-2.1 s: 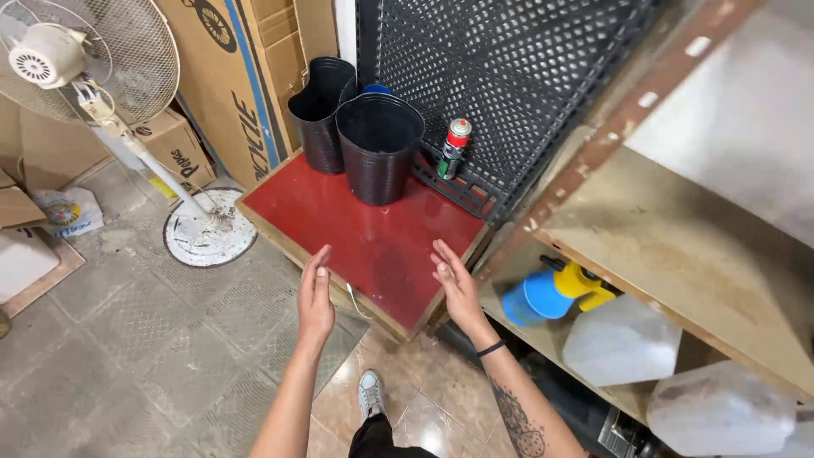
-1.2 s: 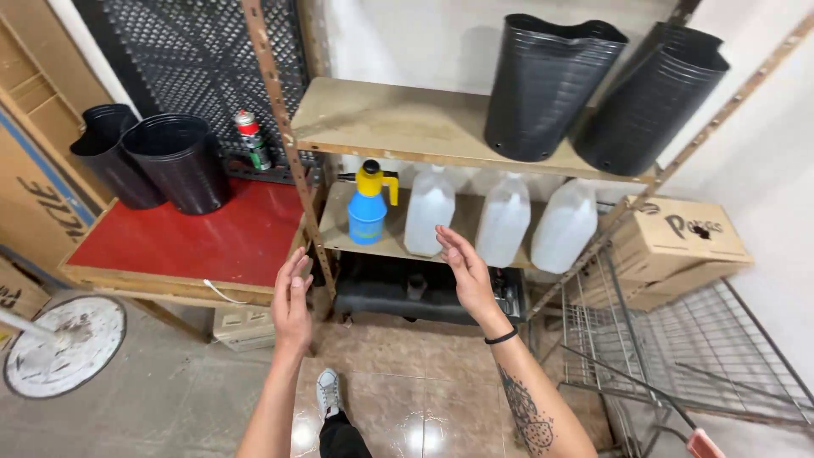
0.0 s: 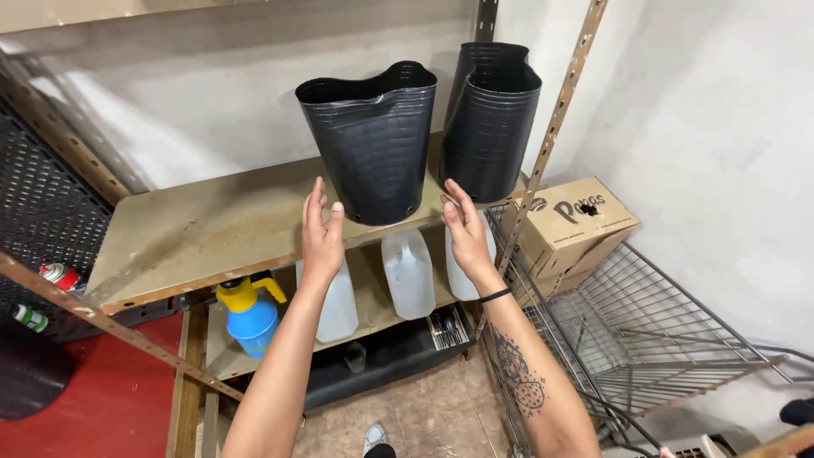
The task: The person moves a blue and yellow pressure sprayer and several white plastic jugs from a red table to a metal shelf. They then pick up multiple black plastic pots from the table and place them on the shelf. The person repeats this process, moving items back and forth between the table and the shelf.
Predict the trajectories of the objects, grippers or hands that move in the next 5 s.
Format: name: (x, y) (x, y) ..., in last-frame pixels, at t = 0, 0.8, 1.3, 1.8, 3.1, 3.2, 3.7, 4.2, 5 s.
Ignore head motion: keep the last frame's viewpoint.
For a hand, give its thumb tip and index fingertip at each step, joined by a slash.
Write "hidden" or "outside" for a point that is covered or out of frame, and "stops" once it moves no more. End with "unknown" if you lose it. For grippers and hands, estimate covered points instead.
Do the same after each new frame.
black plastic pot: (371, 145) (373, 143) (335, 215) (226, 339) outside outside outside outside outside
left hand: (336, 206)/(319, 180) (334, 183)/(315, 157) (281, 282)/(264, 250) (159, 437)/(140, 405) outside outside outside outside outside
right hand: (447, 203)/(449, 180) (418, 176)/(431, 151) (394, 248)/(402, 212) (291, 349)/(295, 309) outside/(43, 441) outside/(32, 445) outside outside (96, 420)/(97, 386)

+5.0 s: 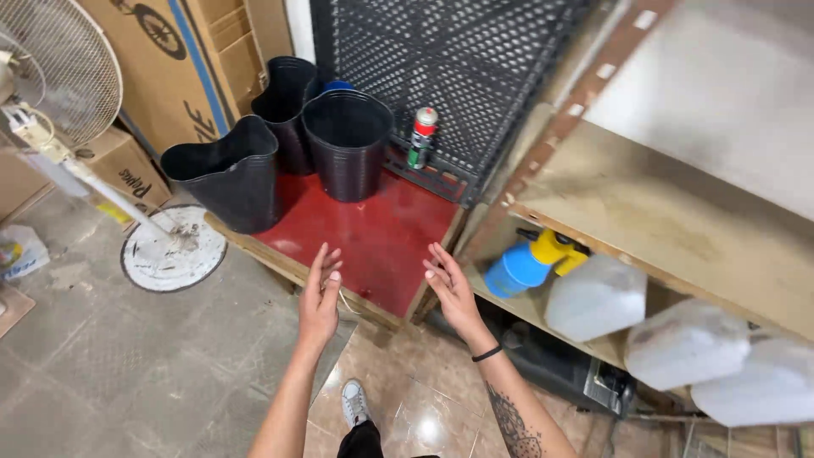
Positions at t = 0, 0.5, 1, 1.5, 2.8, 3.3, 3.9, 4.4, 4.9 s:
black plastic pot: outside outside outside outside outside outside (780, 413) (522, 349) (386, 279)
left hand: (334, 275)/(324, 245) (469, 376)/(470, 335) outside/(683, 456) outside outside outside (687, 423)/(683, 374) (469, 376)/(461, 343) (345, 307)/(341, 287)
right hand: (430, 272)/(435, 243) (587, 414)/(600, 375) outside outside outside outside outside/(782, 438) (568, 389)/(557, 359) (428, 306)/(427, 289)

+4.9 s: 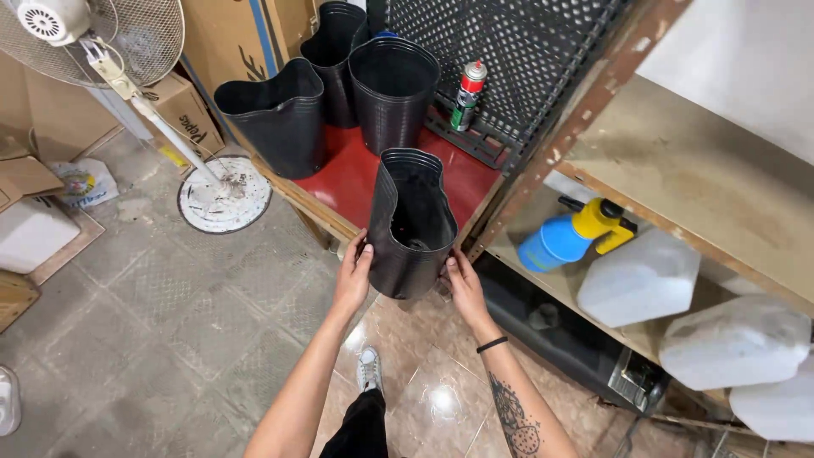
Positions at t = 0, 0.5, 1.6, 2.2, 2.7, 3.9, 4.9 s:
black plastic pot: (411, 224) (360, 162) (350, 143) stops
left hand: (368, 246)/(366, 229) (325, 190)/(324, 177) (309, 177)/(310, 164) (316, 240)/(322, 224) (383, 323)/(396, 306) (525, 282)/(527, 270) (560, 234)/(555, 218)
right hand: (450, 257)/(452, 243) (395, 191)/(402, 187) (390, 186)/(393, 173) (443, 257)/(440, 239) (517, 378)/(514, 350) (595, 352)/(594, 337) (585, 252)/(595, 249)

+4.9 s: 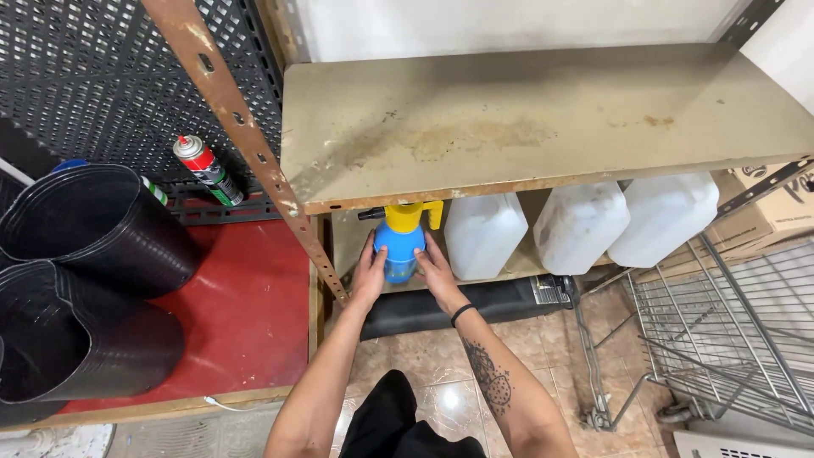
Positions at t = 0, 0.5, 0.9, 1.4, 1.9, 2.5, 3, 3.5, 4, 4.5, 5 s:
blue and yellow pressure sprayer: (401, 237) (409, 267) (393, 363) (300, 418) (236, 351) (208, 260) (200, 212) (197, 209) (194, 218) stops
left hand: (383, 243)/(372, 228) (388, 283)/(373, 261) (371, 380)/(349, 350) (289, 439)/(264, 408) (230, 377)/(213, 355) (210, 285)/(200, 273) (206, 242)/(194, 230) (202, 246)/(187, 233) (206, 334)/(186, 313) (285, 447)/(266, 418) (414, 448)/(397, 411)
right hand: (412, 245)/(423, 230) (423, 284)/(433, 258) (414, 384)/(422, 337) (328, 441)/(337, 378) (260, 370)/(276, 323) (227, 280)/(251, 247) (219, 232)/(242, 206) (224, 237)/(244, 212) (276, 315)/(282, 284) (403, 408)/(399, 372) (536, 439)/(526, 404)

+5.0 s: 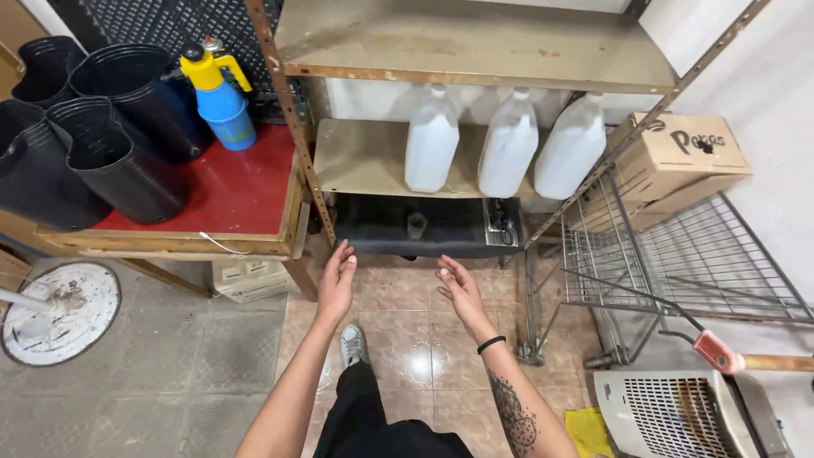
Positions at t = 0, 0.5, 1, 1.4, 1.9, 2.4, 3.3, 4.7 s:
white plastic jug: (431, 140) (431, 140) (431, 140) (431, 140) (435, 144) (440, 186) (329, 212) (267, 105)
left hand: (353, 259)/(345, 239) (399, 228)/(392, 209) (412, 168)/(403, 155) (410, 135)/(403, 129) (414, 140)/(410, 132) (418, 191)/(412, 177) (298, 229)/(293, 214) (244, 128)/(242, 116)
right hand: (443, 270)/(442, 253) (476, 251)/(476, 238) (465, 186)/(467, 179) (455, 150)/(460, 144) (457, 149)/(459, 144) (465, 201)/(469, 191) (359, 231)/(365, 214) (265, 128)/(297, 115)

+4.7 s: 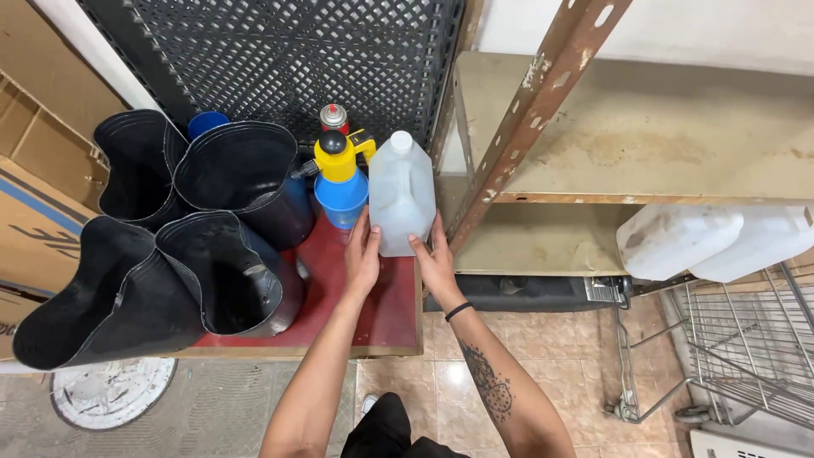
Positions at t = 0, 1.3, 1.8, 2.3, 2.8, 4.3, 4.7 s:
white plastic jug: (675, 240) (675, 240) (675, 240) (675, 240) (675, 240) (678, 321) (627, 372)
left hand: (376, 227)/(367, 206) (501, 415)/(489, 379) (599, 418)/(578, 376) (640, 352)/(616, 319) (657, 265)/(633, 242) (667, 336)/(636, 303) (616, 401)/(581, 359)
right hand: (409, 233)/(438, 208) (589, 406)/(584, 375) (703, 432)/(693, 403) (722, 365)/(715, 343) (701, 269)/(698, 253) (713, 353)/(708, 324) (671, 409)/(661, 370)

